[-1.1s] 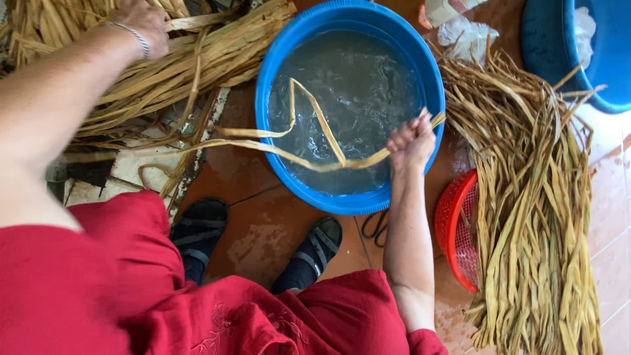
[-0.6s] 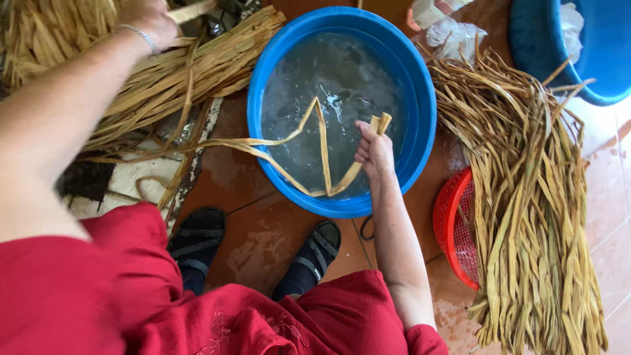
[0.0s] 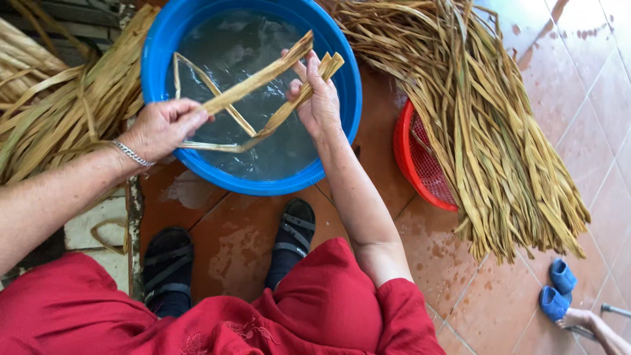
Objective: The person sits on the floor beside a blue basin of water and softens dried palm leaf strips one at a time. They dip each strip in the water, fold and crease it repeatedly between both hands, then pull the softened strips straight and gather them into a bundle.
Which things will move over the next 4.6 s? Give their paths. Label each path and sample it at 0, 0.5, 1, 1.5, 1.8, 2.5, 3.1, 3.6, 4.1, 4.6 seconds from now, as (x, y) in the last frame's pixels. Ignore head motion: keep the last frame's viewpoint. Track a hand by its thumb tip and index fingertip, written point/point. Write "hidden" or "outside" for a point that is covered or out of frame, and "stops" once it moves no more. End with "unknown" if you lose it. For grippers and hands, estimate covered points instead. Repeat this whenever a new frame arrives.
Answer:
bundle of palm leaf strips: (276, 120) (266, 130) (269, 127) (274, 135) (287, 155) (279, 160) (278, 136) (289, 111) (298, 105) (307, 115)
dried palm leaf strip: (242, 89) (211, 140) (252, 87) (204, 155) hidden hidden hidden hidden hidden hidden
left hand: (206, 115)/(212, 118) (260, 84)/(264, 96) (263, 94)/(256, 80) (274, 88)/(267, 92) (287, 112)/(277, 118) (273, 109)/(271, 122) (282, 117)/(280, 129) (278, 117)/(279, 128) (243, 135)/(236, 144) (191, 163)/(183, 162)
right hand: (313, 62)/(302, 51) (270, 83)/(267, 77) (274, 75)/(271, 70) (275, 79)/(276, 83) (285, 94)/(284, 109) (269, 103)/(270, 109) (282, 93)/(275, 96) (308, 62)/(302, 66) (360, 51)/(354, 54) (414, 84)/(410, 80)

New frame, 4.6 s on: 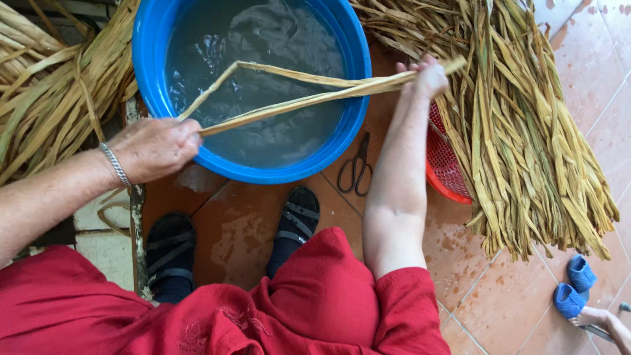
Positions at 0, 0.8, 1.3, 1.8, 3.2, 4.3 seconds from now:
bundle of palm leaf strips: (315, 97) (291, 90) (253, 129) (272, 147) (266, 123) (288, 96)
dried palm leaf strip: hidden hidden hidden (81, 13) (222, 129) hidden
left hand: (194, 147)/(186, 145) (172, 130)/(156, 124) (91, 83)/(94, 110) (78, 25)/(77, 39) (264, 83)/(263, 106) (168, 113)/(163, 132)
right hand: (434, 62)/(430, 57) (414, 32)/(412, 26) (297, 76)/(295, 70) (296, 69)/(296, 60) (290, 52)/(277, 57) (422, 68)/(415, 63)

